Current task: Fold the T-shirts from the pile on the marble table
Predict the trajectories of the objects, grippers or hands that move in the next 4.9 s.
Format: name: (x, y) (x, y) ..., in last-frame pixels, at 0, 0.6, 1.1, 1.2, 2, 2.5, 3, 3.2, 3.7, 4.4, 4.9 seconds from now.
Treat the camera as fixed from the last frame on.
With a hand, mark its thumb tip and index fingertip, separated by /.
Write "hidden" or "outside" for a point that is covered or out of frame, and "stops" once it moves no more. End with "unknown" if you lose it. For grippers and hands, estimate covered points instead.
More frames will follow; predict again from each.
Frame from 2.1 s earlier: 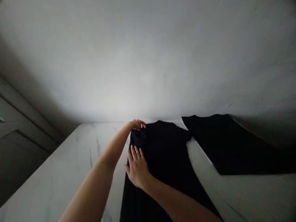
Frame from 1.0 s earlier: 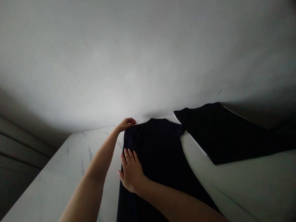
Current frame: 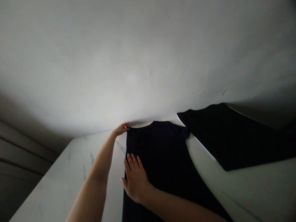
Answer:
dark navy T-shirt: (163, 166) (162, 167) (162, 167) (161, 167) (165, 190) (165, 190) (165, 190) (165, 190) (156, 176) stops
left hand: (130, 130)/(129, 128) (130, 129)/(131, 129) (130, 127)/(131, 126) (130, 128)/(132, 126) (134, 144)/(134, 137) (139, 179)/(138, 163) (140, 168)/(141, 162) (143, 150)/(142, 145) (138, 148)/(139, 142) (138, 147)/(139, 143) (136, 144)/(142, 145)
right hand: (119, 179)/(124, 159) (119, 178)/(124, 159) (120, 178)/(125, 159) (120, 178)/(126, 159) (121, 204)/(125, 178) outside (168, 173)/(162, 174) (172, 149)/(167, 150) (142, 132)/(146, 136) (145, 133)/(143, 130) (146, 133)/(145, 134)

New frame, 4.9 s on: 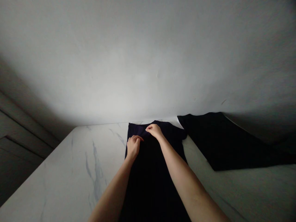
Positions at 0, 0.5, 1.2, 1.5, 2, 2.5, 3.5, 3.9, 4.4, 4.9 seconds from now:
left hand: (137, 138)/(142, 140) (141, 132)/(143, 127) (143, 131)/(139, 125) (144, 132)/(140, 126) (143, 133)/(140, 126) (144, 133)/(140, 126) (148, 140)/(141, 125) (147, 141)/(141, 126) (140, 132)/(141, 127) (144, 133)/(147, 127)
right hand: (147, 130)/(146, 130) (148, 132)/(146, 130) (150, 132)/(148, 131) (150, 134)/(150, 132) (143, 146)/(140, 144) (141, 148)/(141, 149) (150, 133)/(151, 134) (148, 131)/(147, 128) (137, 141)/(141, 130) (183, 131)/(188, 131)

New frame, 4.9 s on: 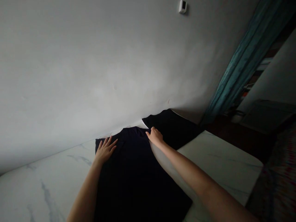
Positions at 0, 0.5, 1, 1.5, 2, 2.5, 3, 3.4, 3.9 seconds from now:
left hand: (114, 146)/(117, 139) (135, 131)/(136, 136) (128, 132)/(129, 134) (124, 134)/(124, 135) (119, 140)/(120, 140) (118, 141)/(119, 141) (120, 140)/(122, 135) (129, 141)/(131, 136) (133, 143)/(134, 138)
right hand: (147, 132)/(151, 131) (144, 133)/(142, 129) (136, 145)/(135, 138) (144, 150)/(141, 151) (131, 146)/(132, 148) (128, 135)/(127, 132) (128, 136)/(127, 131) (130, 138)/(127, 133) (158, 174)/(157, 170)

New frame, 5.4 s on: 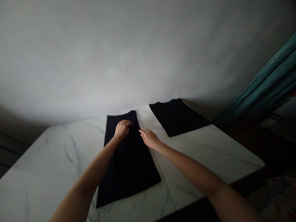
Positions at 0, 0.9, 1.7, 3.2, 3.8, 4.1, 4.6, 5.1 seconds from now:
dark navy T-shirt: (126, 151) (126, 145) (125, 144) (124, 145) (126, 147) stops
left hand: (128, 126)/(132, 126) (132, 113)/(131, 112) (133, 110)/(133, 110) (123, 117)/(122, 118) (134, 121)/(136, 116) (134, 122)/(137, 118) (126, 149)/(129, 140) (145, 172)/(147, 170)
right hand: (141, 134)/(138, 131) (137, 124)/(136, 119) (134, 123)/(134, 118) (132, 123)/(134, 118) (133, 124)/(134, 119) (133, 124)/(134, 120) (136, 152)/(136, 141) (149, 153)/(141, 147)

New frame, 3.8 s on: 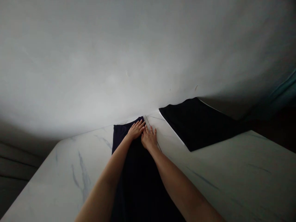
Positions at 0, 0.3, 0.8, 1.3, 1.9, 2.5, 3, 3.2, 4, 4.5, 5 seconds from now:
dark navy T-shirt: (135, 160) (135, 160) (135, 160) (136, 167) (136, 168) (135, 174) (135, 174) (135, 174) (133, 175) (131, 145) (134, 137)
left hand: (143, 129)/(145, 123) (144, 131)/(147, 126) (136, 168)/(139, 156) (165, 209)/(166, 204) (166, 221)/(161, 220) (152, 156)/(156, 149) (133, 175)/(138, 172) outside outside (104, 136)/(109, 137) (118, 123)/(117, 126)
right hand: (142, 134)/(143, 127) (143, 135)/(143, 129) (149, 174)/(148, 157) (166, 176)/(155, 167) (162, 178)/(154, 165) outside/(152, 204) (177, 210)/(165, 199) outside/(173, 221) (176, 217)/(169, 217) (142, 124)/(143, 126) (140, 118)/(142, 119)

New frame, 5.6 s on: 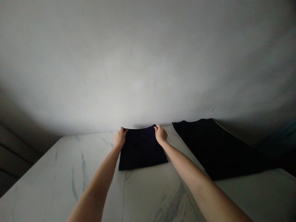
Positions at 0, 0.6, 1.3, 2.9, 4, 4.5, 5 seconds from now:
dark navy T-shirt: (141, 147) (141, 146) (142, 147) (148, 170) (148, 172) (148, 172) (150, 175)
left hand: (127, 130)/(124, 131) (138, 136)/(137, 130) (134, 141)/(130, 134) (121, 200)/(118, 202) (121, 185)/(117, 192) (123, 184)/(118, 188) (125, 205)/(117, 211)
right hand: (156, 128)/(156, 129) (143, 134)/(144, 129) (151, 135)/(154, 130) unknown

